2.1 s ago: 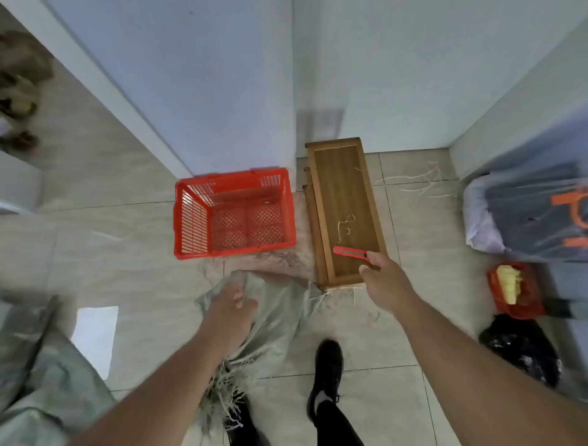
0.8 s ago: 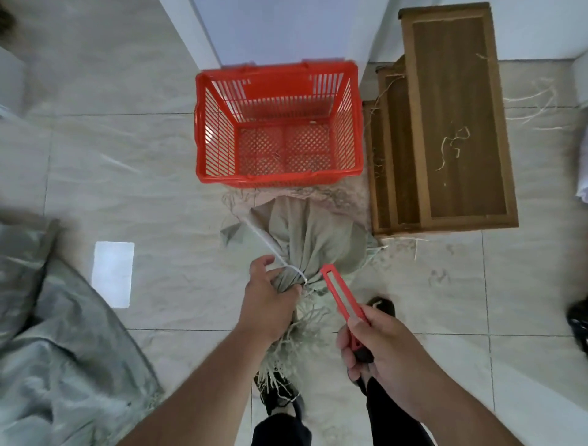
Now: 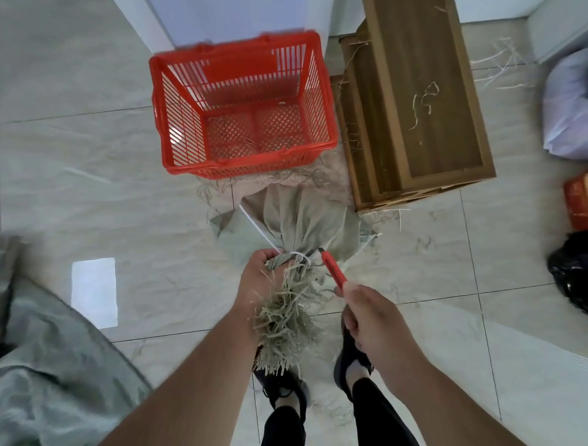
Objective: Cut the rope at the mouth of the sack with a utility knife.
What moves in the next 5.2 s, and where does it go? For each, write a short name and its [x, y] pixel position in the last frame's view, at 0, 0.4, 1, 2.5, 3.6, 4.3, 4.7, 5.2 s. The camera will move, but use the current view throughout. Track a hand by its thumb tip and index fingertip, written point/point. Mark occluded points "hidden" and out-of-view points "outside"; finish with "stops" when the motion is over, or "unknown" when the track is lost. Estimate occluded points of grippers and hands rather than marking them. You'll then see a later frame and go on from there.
red utility knife: [339, 279] [331, 301] [345, 301] [321, 299] [327, 306] [328, 293] [334, 279] [370, 303]
gray-green woven sack with frayed edge: [292, 253] [293, 252] [295, 251] [297, 255] [301, 254] [301, 246] [302, 244] [298, 251]
white plastic zip tie: [277, 249] [280, 252] [283, 257] [284, 266] [290, 264] [301, 253] [308, 256] [269, 272]
right hand: [345, 284]/[332, 303] [323, 314]/[323, 305] [339, 314]/[337, 326] [313, 301]/[315, 307] [316, 300]/[311, 309] [322, 292]/[325, 318] [333, 279]/[336, 295] [362, 308]/[368, 330]

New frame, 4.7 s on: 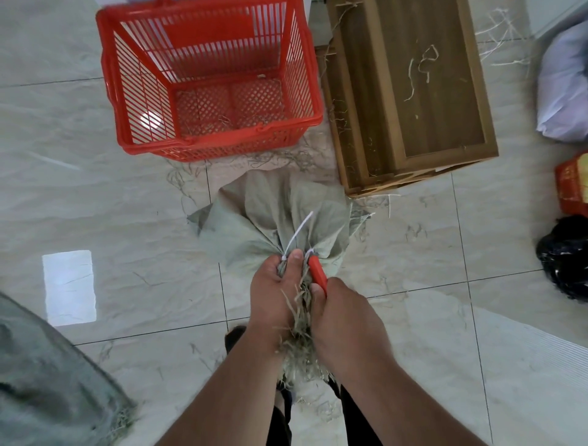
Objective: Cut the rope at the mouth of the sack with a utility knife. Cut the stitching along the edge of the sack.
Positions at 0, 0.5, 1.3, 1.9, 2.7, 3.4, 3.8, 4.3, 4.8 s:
red utility knife: [318, 276] [360, 303] [291, 238] outside [304, 277] [343, 171] [285, 210] [321, 179] [329, 215]
gray-green woven sack with frayed edge: [280, 235] [276, 243] [269, 226] [283, 234] [260, 253] [194, 247] [188, 236] [179, 222] [224, 242]
white plastic zip tie: [288, 248] [241, 269] [327, 239] outside hidden hidden hidden hidden hidden
left hand: [301, 245]/[306, 265] [258, 263]/[279, 287] [286, 291]/[278, 278] [265, 279]/[247, 275] [230, 264]/[229, 320] [95, 258]/[111, 279] [122, 232]/[128, 243] outside/[5, 222] [149, 216]/[175, 220]
right hand: [316, 276]/[320, 295] [350, 310]/[357, 336] [288, 244]/[292, 246] outside [289, 295]/[285, 295] [325, 212]/[320, 215] [209, 241]/[286, 228] [301, 199]/[302, 220] [334, 234]/[341, 250]

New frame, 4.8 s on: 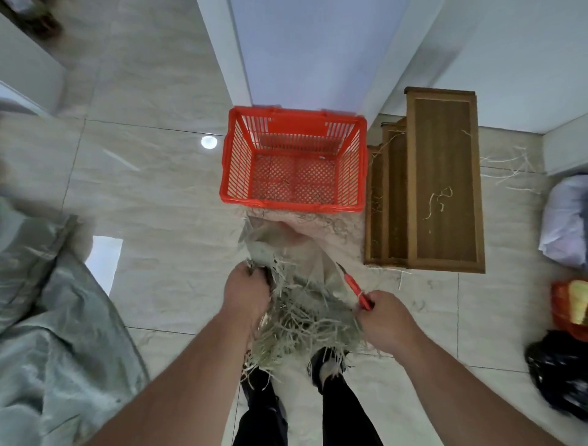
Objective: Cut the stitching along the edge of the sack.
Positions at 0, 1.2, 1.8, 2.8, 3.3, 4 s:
red utility knife: [359, 294] [328, 272] [299, 256] [347, 224] [280, 231] [280, 223]
gray-green woven sack with frayed edge: [296, 294] [289, 279] [281, 287] [290, 290] [262, 286] [274, 292]
left hand: [259, 269]/[270, 273] [298, 300]/[297, 294] [287, 323]/[282, 298] [240, 239]/[246, 234] [228, 236]/[237, 241] [235, 241]/[248, 234]
right hand: [359, 306]/[362, 317] [318, 287]/[325, 296] [297, 277]/[297, 279] [334, 236]/[332, 237] [264, 236]/[272, 229] [262, 235]/[265, 237]

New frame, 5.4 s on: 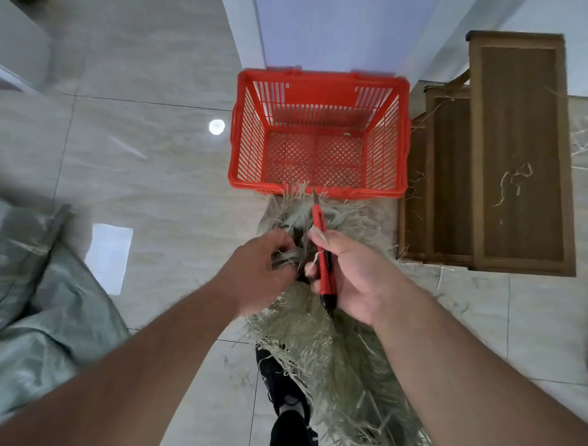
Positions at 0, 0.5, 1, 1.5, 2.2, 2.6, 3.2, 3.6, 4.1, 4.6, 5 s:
red utility knife: [323, 256] [326, 261] [334, 250] [340, 325] [365, 276] [337, 273] [313, 288] [301, 287] [373, 304] [383, 289] [376, 314]
gray-green woven sack with frayed edge: [322, 317] [305, 315] [311, 307] [319, 289] [314, 277] [310, 281] [309, 271] [316, 267] [317, 281] [314, 277] [328, 275]
left hand: [291, 264]/[293, 257] [288, 270]/[284, 264] [308, 257]/[301, 250] [289, 245]/[285, 252] [294, 276]/[294, 278] [285, 297]/[303, 274] [283, 293]/[294, 265] [285, 298]/[300, 265] [270, 301]/[282, 244] [271, 302]/[292, 283] [298, 292]/[303, 293]
right hand: [308, 234]/[302, 239] [310, 238]/[312, 243] [321, 226]/[315, 230] [326, 301]/[323, 306] [345, 275]/[350, 278] [318, 257]/[315, 257] [326, 299]/[309, 282] [323, 296]/[304, 279] [397, 313]/[373, 293] [349, 279]/[370, 306] [342, 338]/[350, 330]

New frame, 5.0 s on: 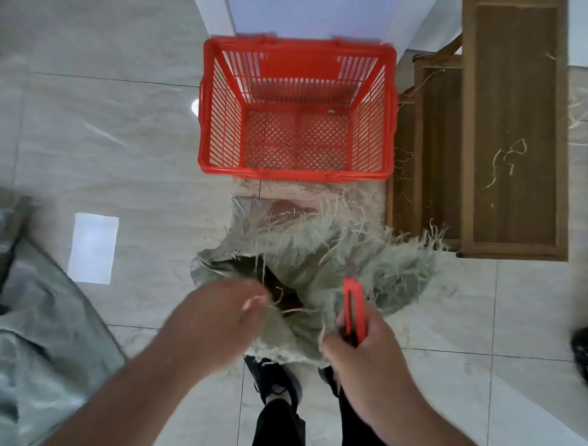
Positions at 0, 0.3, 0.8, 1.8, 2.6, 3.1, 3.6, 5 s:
red utility knife: [356, 315] [328, 365] [372, 269] [378, 288] [380, 272] [391, 262] [368, 241] [376, 253]
gray-green woven sack with frayed edge: [303, 271] [300, 274] [293, 288] [282, 279] [289, 278] [288, 276] [288, 287] [290, 291]
left hand: [268, 292]/[276, 292] [354, 313]/[332, 327] [345, 327]/[352, 315] [347, 314]/[350, 300] [337, 282]/[342, 284] [349, 292]/[349, 278] [345, 319]/[338, 287] [208, 237]/[167, 207]
right hand: [317, 342]/[327, 332] [303, 388]/[312, 378] [326, 283]/[362, 293] [336, 303]/[346, 306] [370, 300]/[373, 289] [361, 274]/[371, 286] [338, 274]/[345, 259] [341, 260]/[350, 254]

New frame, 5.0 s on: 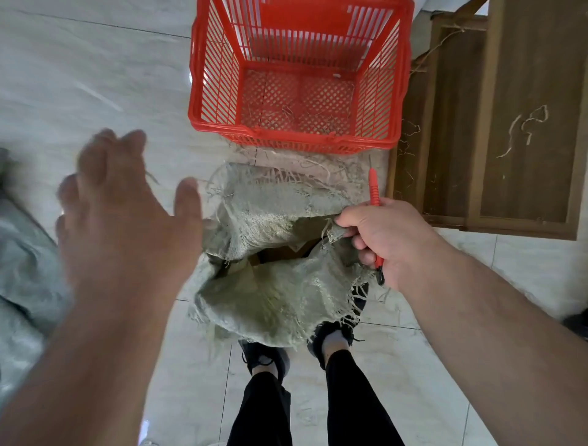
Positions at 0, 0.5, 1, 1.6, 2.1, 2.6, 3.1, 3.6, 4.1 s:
red utility knife: [376, 216] [373, 221] [367, 225] [361, 231] [365, 208] [335, 215] [377, 210] [376, 270] [360, 265]
gray-green woven sack with frayed edge: [280, 253] [289, 250] [277, 252] [267, 248] [274, 248] [271, 251] [277, 254] stops
right hand: [338, 223]/[347, 216] [335, 226]/[344, 223] [330, 225]/[337, 225] [328, 222]/[325, 233] [333, 216]/[342, 220] [315, 241]/[326, 236] [357, 223]/[349, 229] [394, 284]/[369, 264] [412, 309]/[380, 266]

